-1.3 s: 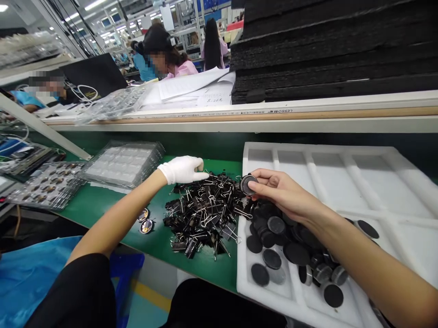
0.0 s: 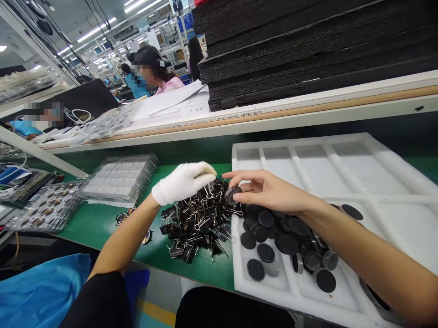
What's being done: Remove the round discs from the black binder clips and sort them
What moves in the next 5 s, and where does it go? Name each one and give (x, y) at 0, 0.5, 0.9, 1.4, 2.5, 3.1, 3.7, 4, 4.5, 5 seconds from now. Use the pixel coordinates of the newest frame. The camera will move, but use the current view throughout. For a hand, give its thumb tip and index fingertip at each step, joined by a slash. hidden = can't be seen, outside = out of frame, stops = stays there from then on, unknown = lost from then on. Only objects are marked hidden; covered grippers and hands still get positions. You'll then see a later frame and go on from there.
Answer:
black round disc: (233, 195) (235, 175) (222, 181) (235, 169) (221, 172) (206, 182) (217, 177) (215, 182) (205, 191) (225, 182)
black binder clip: (216, 185) (223, 174) (214, 176) (227, 190) (237, 183) (230, 176) (223, 170) (219, 175) hidden hidden
black binder clip: hidden hidden hidden hidden hidden (200, 175) (199, 172) (201, 183) (206, 186) (207, 187)
left hand: (212, 175)/(213, 177) (221, 189)/(214, 190) (223, 191)/(212, 198) (226, 204)/(206, 203) (200, 173)/(194, 180) (212, 174)/(212, 177) (206, 175)/(209, 170) (208, 188)/(205, 179) (225, 202)/(206, 200) (220, 195)/(200, 200)
right hand: (232, 201)/(230, 193) (237, 178)/(237, 175) (230, 181)/(231, 180) (242, 180)/(242, 173) (232, 174)/(236, 176) (225, 189)/(221, 179) (234, 182)/(231, 176) (232, 189)/(227, 183) (229, 201)/(223, 195) (240, 184)/(240, 182)

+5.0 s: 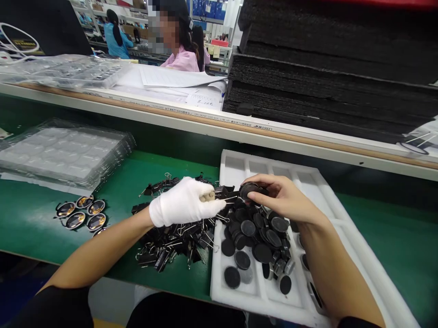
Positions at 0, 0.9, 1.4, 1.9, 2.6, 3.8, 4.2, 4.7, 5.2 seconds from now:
black round disc: (250, 192) (237, 191) (246, 168) (240, 156) (236, 157) stops
black binder clip: hidden hidden (253, 166) (247, 162) (241, 157) stops
black binder clip: (227, 194) (223, 186) (236, 167) (233, 155) stops
round casing with gold interior: hidden hidden hidden hidden hidden (125, 215) (201, 195) (236, 173) (228, 188)
black round disc: hidden hidden hidden hidden hidden hidden (210, 195) (238, 172) (229, 186)
left hand: (221, 201)/(198, 203) (228, 190)/(216, 208) (209, 190)/(200, 182) (198, 193)/(190, 187) (155, 172)/(153, 167) (129, 222)/(118, 209) (205, 199)/(209, 188) (204, 173)/(195, 174) (200, 180)/(193, 183)
right hand: (246, 194)/(242, 192) (236, 204)/(229, 190) (240, 168)/(237, 166) (236, 155)/(235, 153) (234, 194)/(233, 189) unknown

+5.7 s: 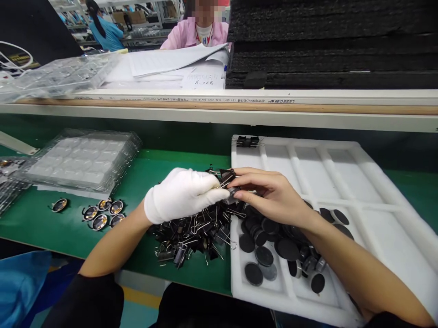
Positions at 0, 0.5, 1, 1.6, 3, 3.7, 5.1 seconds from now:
round casing with gold interior: (239, 183) (239, 183) (243, 170) (243, 171) (240, 177) (230, 207) (225, 198)
black round disc: (233, 194) (241, 181) (245, 168) (245, 170) (242, 175) (231, 205) (226, 197)
black binder clip: (227, 178) (224, 179) (235, 181) (235, 182) (243, 191) hidden hidden
black binder clip: hidden hidden hidden hidden (212, 177) (212, 175) (217, 169)
left hand: (225, 191)/(207, 190) (222, 187)/(200, 191) (223, 191)/(214, 203) (228, 189)/(216, 204) (198, 179)/(205, 177) (194, 160)/(195, 154) (188, 155)/(189, 150)
right hand: (234, 193)/(227, 188) (242, 176)/(238, 174) (248, 164)/(245, 161) (247, 166)/(244, 162) (242, 177)/(237, 170) (235, 208)/(226, 201) (225, 203)/(220, 190)

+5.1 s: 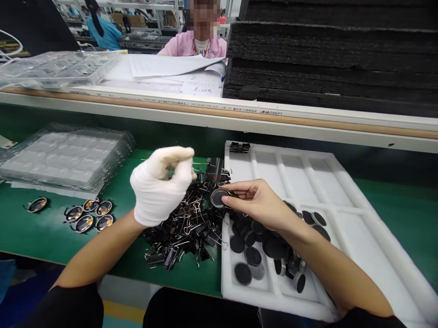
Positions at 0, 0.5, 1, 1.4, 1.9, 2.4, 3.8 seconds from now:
round casing with gold interior: (219, 199) (235, 206) (235, 188) (236, 176) (238, 181) (236, 183) hidden
black round disc: (220, 198) (237, 206) (232, 193) (237, 174) (239, 181) (237, 181) (241, 172)
black binder clip: hidden hidden hidden hidden hidden (252, 184) (251, 169)
black binder clip: (214, 169) (223, 177) (216, 186) (217, 175) (223, 179) (225, 183) (231, 172)
left hand: (187, 155)/(188, 151) (201, 159)/(202, 153) (216, 197)/(201, 188) (209, 180)/(198, 186) (217, 183)/(211, 187) (223, 175)/(219, 186) (211, 184)/(209, 163)
right hand: (219, 202)/(214, 191) (239, 209)/(231, 194) (230, 198)/(224, 189) (237, 179)/(234, 169) (237, 182)/(234, 176) (240, 186)/(233, 181) (240, 173)/(236, 169)

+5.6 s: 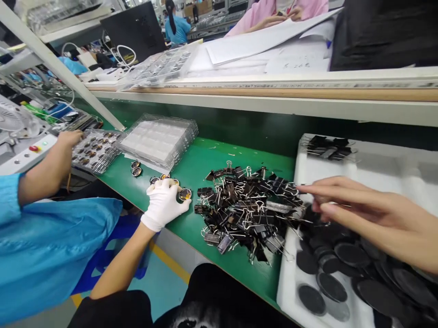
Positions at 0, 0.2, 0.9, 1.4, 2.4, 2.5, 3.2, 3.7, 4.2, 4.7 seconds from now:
round casing with gold interior: (183, 195) (191, 195) (243, 192) (327, 187) (329, 196) (333, 193) (334, 204) (365, 168) (362, 172) (407, 169)
black round disc: hidden hidden (322, 202) (335, 192) (334, 195) (338, 192) (339, 203) (370, 167) (368, 171) (414, 169)
black binder clip: hidden hidden hidden hidden (310, 180) (314, 180) (305, 190) (331, 176) (336, 174) (385, 177)
left hand: (187, 198)/(179, 192) (191, 190)/(185, 186) (208, 155)/(206, 157) (327, 178)/(335, 164) (303, 160)/(284, 173) (304, 160)/(285, 177) (303, 203)/(268, 194) (312, 184)/(290, 196) (319, 185)/(294, 199) (302, 159)/(285, 180)

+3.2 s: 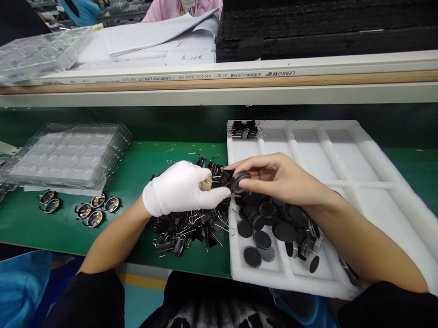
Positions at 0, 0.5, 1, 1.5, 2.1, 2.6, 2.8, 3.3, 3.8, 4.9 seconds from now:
round casing with gold interior: (239, 184) (252, 148) (252, 152) (273, 143) (247, 155) (237, 186) (238, 182) (253, 179) hidden hidden
black round disc: (241, 182) (254, 147) (254, 150) (275, 143) (249, 153) (238, 184) (239, 181) (254, 177) (243, 173) (241, 141)
black binder clip: (222, 178) (236, 159) (237, 158) (264, 152) (249, 168) (257, 170) (260, 171) (269, 174) hidden (248, 141)
black binder clip: hidden hidden hidden hidden (208, 163) (221, 176) (226, 171) (241, 183) (227, 173) (233, 141)
left hand: (224, 188)/(196, 190) (226, 170)/(216, 185) (231, 169)/(219, 187) (211, 151)/(210, 171) (205, 157)/(194, 169) (220, 183)/(190, 187) (223, 181)/(196, 188) (232, 192)/(211, 198) (222, 161)/(220, 179) (186, 169)/(183, 163)
right hand: (239, 183)/(234, 176) (255, 141)/(248, 147) (260, 144)/(243, 148) (275, 129)/(264, 141) (244, 151)/(239, 154) (237, 189)/(223, 183) (238, 182)/(226, 177) (253, 186)/(249, 177) (241, 186)/(239, 166) (255, 151)/(255, 147)

